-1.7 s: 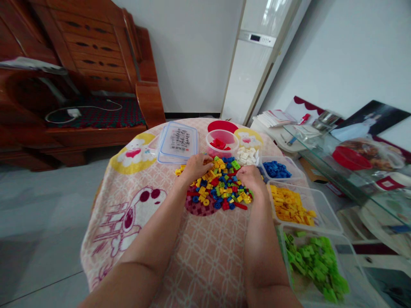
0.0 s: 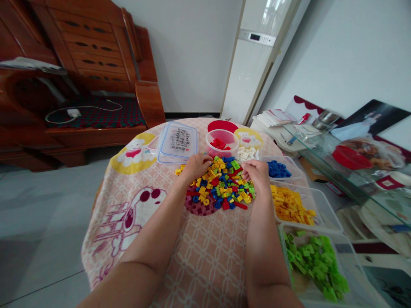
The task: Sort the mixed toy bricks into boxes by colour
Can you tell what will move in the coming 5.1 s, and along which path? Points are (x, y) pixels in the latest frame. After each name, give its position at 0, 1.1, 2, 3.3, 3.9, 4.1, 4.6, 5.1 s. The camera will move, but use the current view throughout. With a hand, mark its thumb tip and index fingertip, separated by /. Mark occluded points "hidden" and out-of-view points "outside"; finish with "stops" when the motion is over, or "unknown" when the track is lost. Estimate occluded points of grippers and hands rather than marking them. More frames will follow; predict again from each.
small blue brick: hidden hidden hidden hidden hidden hidden (228, 170) (263, 157)
right hand: (242, 165)/(241, 166) (257, 160)/(258, 160) (221, 175)/(224, 177) (267, 162)/(268, 157) (227, 173)/(227, 177) (224, 173)/(227, 177) (228, 172)/(227, 172) (261, 157)/(264, 158)

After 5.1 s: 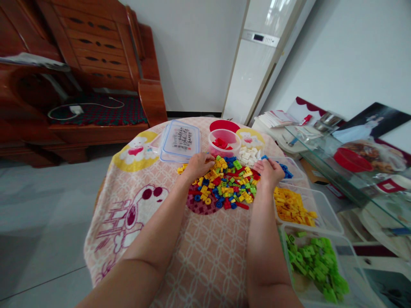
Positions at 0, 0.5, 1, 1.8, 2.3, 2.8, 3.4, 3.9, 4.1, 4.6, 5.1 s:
small blue brick: hidden hidden hidden (236, 161) (275, 162) hidden hidden hidden hidden hidden hidden
small blue brick: hidden hidden hidden hidden hidden hidden hidden hidden (226, 170) (258, 157) hidden
right hand: (263, 158)/(266, 159) (251, 159)/(247, 158) (235, 170)/(230, 165) (234, 165)/(234, 161) (271, 161)/(276, 161) (234, 160)/(233, 166) (231, 162)/(227, 172) (227, 169)/(225, 169) (225, 172)/(223, 171) (257, 158)/(257, 156) (259, 160)/(257, 157)

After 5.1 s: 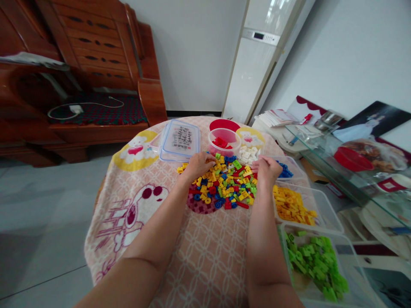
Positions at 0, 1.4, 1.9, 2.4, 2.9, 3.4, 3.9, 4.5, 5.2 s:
left hand: (212, 163)/(217, 162) (211, 163)/(216, 161) (199, 168)/(204, 163) (220, 176)/(228, 165) (208, 164)/(212, 161) (210, 169)/(216, 164) stops
right hand: (259, 159)/(257, 156) (275, 162)/(284, 159) (274, 161)/(282, 157) (266, 159)/(268, 155) (229, 172)/(235, 175) (235, 167)/(238, 170) (277, 162)/(281, 160) (230, 171)/(227, 169) (233, 168)/(231, 168)

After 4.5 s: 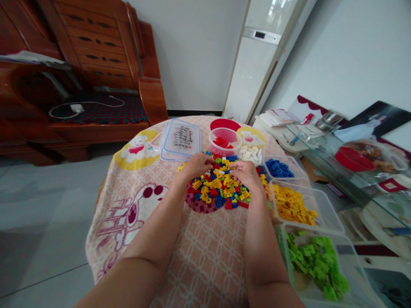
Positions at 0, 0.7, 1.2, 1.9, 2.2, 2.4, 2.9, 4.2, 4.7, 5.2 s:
long blue brick: hidden (235, 167) (271, 157) hidden hidden hidden hidden hidden hidden hidden
left hand: (210, 167)/(216, 163) (210, 167)/(216, 164) (211, 167)/(217, 163) (217, 172)/(222, 169) (221, 174)/(223, 170) (220, 174)/(222, 170) (205, 162)/(207, 160) (217, 173)/(223, 169) (218, 168)/(229, 161) (219, 162)/(221, 162)
right hand: (231, 171)/(227, 168) (233, 168)/(231, 168) (271, 159)/(274, 159) (230, 170)/(228, 171) (223, 176)/(223, 177) (224, 174)/(225, 177) (258, 156)/(260, 155) (254, 156)/(253, 157) (239, 162)/(236, 163) (238, 162)/(235, 165)

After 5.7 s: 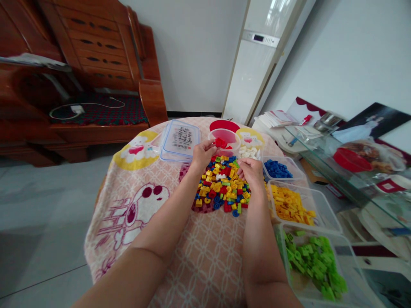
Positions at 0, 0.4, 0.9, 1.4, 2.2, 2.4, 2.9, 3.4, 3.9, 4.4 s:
white brick: (221, 177) (221, 177) (221, 177) (221, 177) (221, 177) (221, 177) (220, 177) (242, 159) hidden hidden
left hand: (219, 147)/(217, 140) (225, 153)/(226, 142) (228, 170)/(231, 170) (219, 149)/(219, 145) (197, 163)/(198, 165) (189, 173)/(190, 172) (197, 179)/(200, 175) (202, 172)/(205, 171) stops
right hand: (238, 162)/(236, 164) (240, 161)/(236, 163) (240, 161)/(237, 163) (239, 161)/(237, 164) (229, 168)/(227, 170) (225, 174)/(223, 175) (219, 176)/(219, 179) (239, 161)/(239, 162) (254, 157)/(256, 155) (218, 174)/(215, 177)

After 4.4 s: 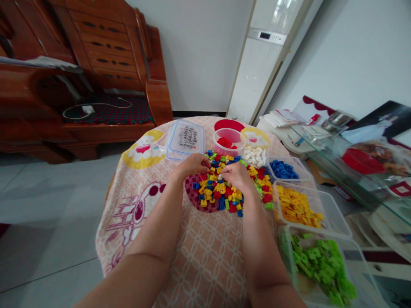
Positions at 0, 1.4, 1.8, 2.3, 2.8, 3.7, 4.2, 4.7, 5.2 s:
small white brick: (220, 176) (242, 163) hidden hidden hidden hidden hidden hidden hidden
left hand: (207, 171)/(210, 170) (207, 171)/(208, 171) (204, 179)/(203, 176) (204, 175)/(206, 175) (204, 176)/(207, 174) (216, 150)/(215, 150) (219, 145)/(219, 140) (204, 139)/(204, 138) (207, 150)/(208, 149)
right hand: (223, 174)/(220, 177) (237, 163)/(240, 168) (258, 156)/(264, 151) (246, 158)/(246, 158) (241, 158)/(240, 159) (232, 160)/(231, 161) (231, 162)/(229, 162) (197, 196)/(190, 199) (228, 171)/(219, 168)

